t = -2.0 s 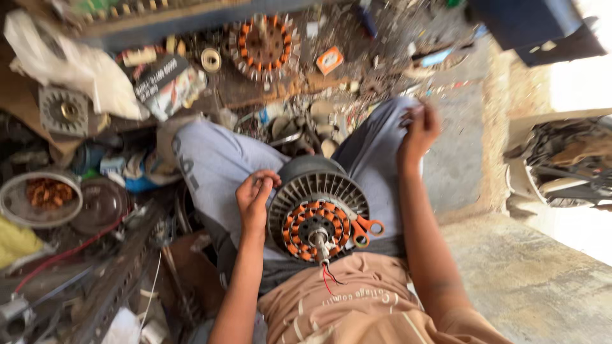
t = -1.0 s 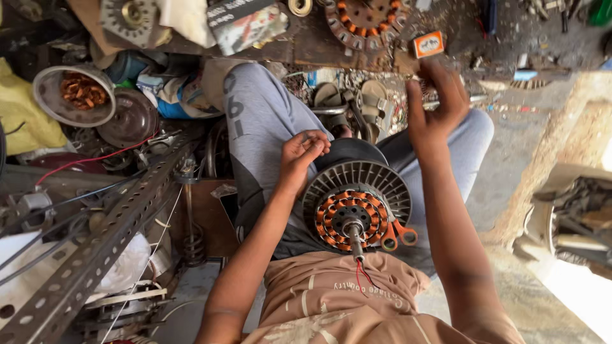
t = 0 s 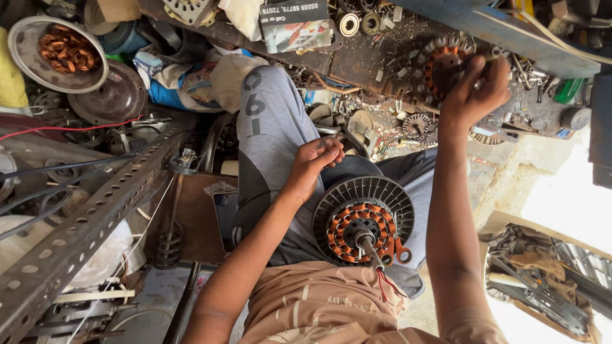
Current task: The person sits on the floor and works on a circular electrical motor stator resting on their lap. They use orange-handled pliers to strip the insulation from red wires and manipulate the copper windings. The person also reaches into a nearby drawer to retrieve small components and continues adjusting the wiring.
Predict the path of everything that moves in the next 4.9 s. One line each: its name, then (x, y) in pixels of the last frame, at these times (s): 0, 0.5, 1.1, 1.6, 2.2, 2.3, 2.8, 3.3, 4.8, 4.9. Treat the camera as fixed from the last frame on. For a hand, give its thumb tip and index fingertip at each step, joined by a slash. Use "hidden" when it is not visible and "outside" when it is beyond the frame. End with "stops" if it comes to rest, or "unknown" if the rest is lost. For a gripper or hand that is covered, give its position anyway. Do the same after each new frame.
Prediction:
copper-wound stator with white-lined slots and shaft: (446, 73) (442, 46) (438, 54) stops
black and white printed packet: (295, 24) (295, 24) (281, 99) (371, 119) hidden hidden hidden hidden hidden hidden
left hand: (335, 150)/(341, 150) (302, 70)/(285, 44) (269, 138)/(265, 126) (336, 140)/(336, 125) (316, 117)/(317, 109) (311, 112)/(310, 102) (290, 101)/(298, 99) (319, 106)/(322, 101) (325, 104)/(327, 100) (327, 104)/(330, 100)
right hand: (485, 54)/(476, 57) (480, 27)/(483, 24) (431, 143)/(435, 130) (383, 130)/(382, 124) (333, 22)/(331, 11) (354, 38)/(355, 24) (483, 218)/(503, 214) (483, 222)/(480, 211) (511, 244)/(501, 222) (511, 244)/(499, 224)

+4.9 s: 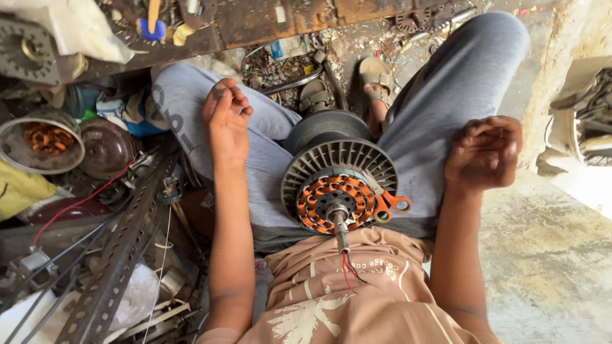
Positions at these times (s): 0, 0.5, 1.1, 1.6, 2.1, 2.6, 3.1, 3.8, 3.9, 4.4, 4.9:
left hand: (225, 92)/(230, 84) (230, 90)/(234, 82) (273, 121)/(278, 115) (299, 144)/(301, 117) (291, 138)/(298, 115) (289, 140)/(299, 116) (295, 143)/(303, 118) (347, 175)/(351, 157) (345, 180)/(348, 162) (345, 188)/(346, 166) (342, 195)/(344, 168)
right hand: (515, 146)/(495, 125) (524, 134)/(501, 122) (555, 123)/(533, 112) (533, 81)/(505, 78) (572, 83)/(549, 47) (578, 92)/(554, 68) (576, 73)/(551, 61) (473, 23)/outside outside outside outside

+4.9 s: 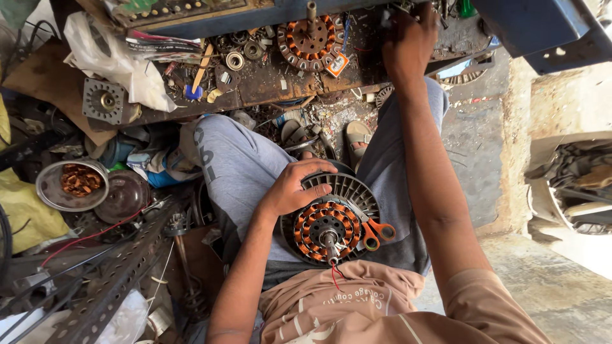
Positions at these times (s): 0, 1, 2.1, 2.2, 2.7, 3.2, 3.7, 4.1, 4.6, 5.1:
orange-handled scissors: (372, 228) (372, 228) (372, 228) (372, 228) (394, 231) (379, 288) (372, 284) (374, 284) (374, 286) (375, 289)
small white insulation paper piece: hidden (329, 139) (295, 123) (290, 135) (321, 275) (336, 291) (331, 297) stops
left hand: (332, 190)/(334, 172) (323, 137)/(322, 135) (298, 124)/(299, 120) (288, 132)/(288, 134) (315, 275)/(314, 269) (327, 294)/(324, 293) (324, 301)/(320, 293) (327, 300)/(324, 296) (326, 300)/(322, 291) (324, 302)/(321, 296)
right hand: (395, 35)/(394, 10) (330, 138)/(334, 135) (354, 131)/(364, 134) (376, 182)/(384, 182) (392, 261)/(395, 241) (386, 329)/(369, 306) (374, 324)/(360, 301) (373, 324)/(361, 303) (371, 325)/(361, 309) (372, 334)/(361, 314)

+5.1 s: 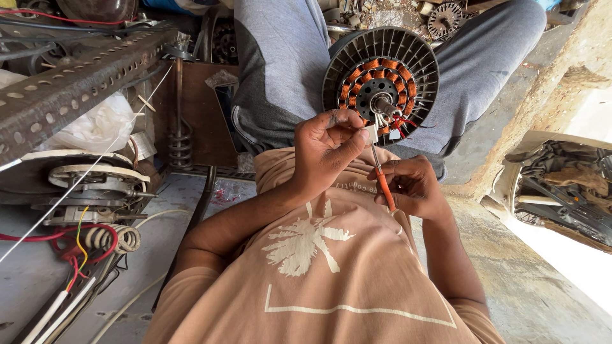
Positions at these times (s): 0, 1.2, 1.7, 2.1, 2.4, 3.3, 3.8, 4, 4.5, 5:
orange-handled scissors: (381, 176) (386, 176) (392, 174) (399, 177) (397, 175) (375, 163) (347, 147) (345, 147) (340, 143) (449, 114)
small white insulation paper piece: (370, 134) (369, 129) (379, 140) (380, 150) (379, 151) (361, 133) (321, 114) (321, 116) (320, 115) (329, 113)
left hand: (363, 133)/(361, 126) (361, 130)/(366, 108) (372, 142)/(369, 136) (375, 149)/(372, 145) (375, 152)/(372, 147) (354, 138)/(348, 133) (315, 119)/(307, 116) (313, 119)/(307, 114) (313, 118)/(307, 114) (323, 111)/(324, 104)
right hand: (379, 199)/(374, 179) (382, 201)/(375, 180) (393, 203)/(380, 175) (417, 205)/(390, 181) (412, 205)/(387, 183) (376, 189)/(362, 159) (347, 178)/(337, 145) (349, 180)/(334, 150) (340, 174)/(325, 142) (433, 133)/(449, 129)

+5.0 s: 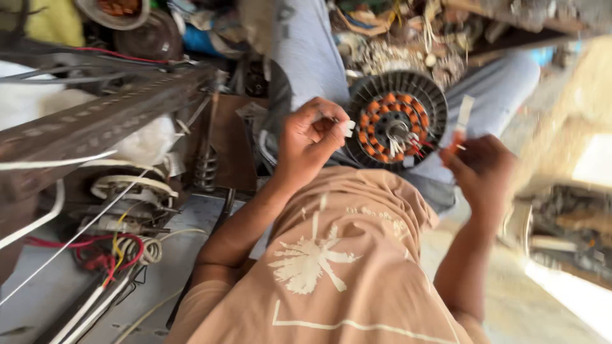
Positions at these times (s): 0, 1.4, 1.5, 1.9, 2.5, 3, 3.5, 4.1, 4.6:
orange-handled scissors: (459, 134) (429, 126) stops
small white insulation paper piece: (348, 128) (406, 183) (409, 181) (398, 184) (393, 184) (388, 183) (384, 183) hidden hidden
left hand: (343, 126)/(344, 120) (401, 179)/(404, 179) (405, 179)/(407, 174) (388, 190)/(399, 179) (385, 194)/(393, 187) (383, 188)/(387, 182) (382, 187)/(381, 185) (387, 179)/(384, 179) (385, 176)/(385, 171)
right hand: (444, 152)/(460, 148) (414, 174)/(425, 181) (414, 175)/(425, 181) (401, 186)/(399, 182) (386, 189)/(383, 186) (389, 193)/(389, 189) (386, 187)/(387, 183) (391, 184)/(395, 179) (397, 177)/(398, 176)

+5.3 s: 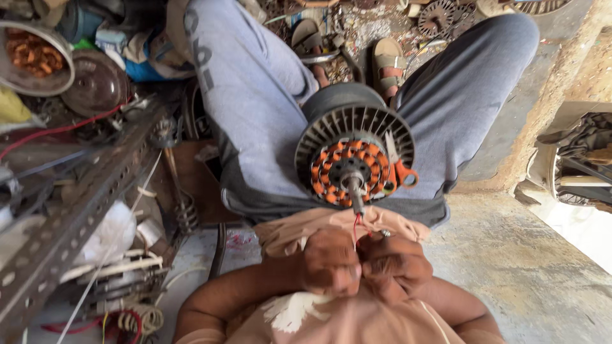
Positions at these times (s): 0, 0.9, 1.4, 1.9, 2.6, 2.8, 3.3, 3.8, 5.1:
small white insulation paper piece: hidden (358, 265) (348, 199) (353, 192) (350, 195) hidden hidden hidden hidden
copper-wound stator with shaft and red wires: (350, 172) (350, 172) (350, 172) (350, 172) (350, 172) (352, 163) (350, 159) (347, 158) (343, 162)
left hand: (356, 272)/(351, 272) (350, 264)/(345, 249) (346, 199)/(341, 198) (351, 189)/(344, 184) (350, 200)/(347, 192) (348, 199)/(348, 191) (347, 198)/(344, 187) (345, 197)/(343, 185) (347, 198)/(341, 192)
right hand: (369, 267)/(370, 264) (379, 268)/(387, 251) (415, 224)/(419, 220) (405, 217)/(409, 213) (392, 201)/(390, 194) (377, 208)/(370, 192) (371, 204)/(367, 191) (371, 199)/(361, 184) (365, 203)/(357, 189)

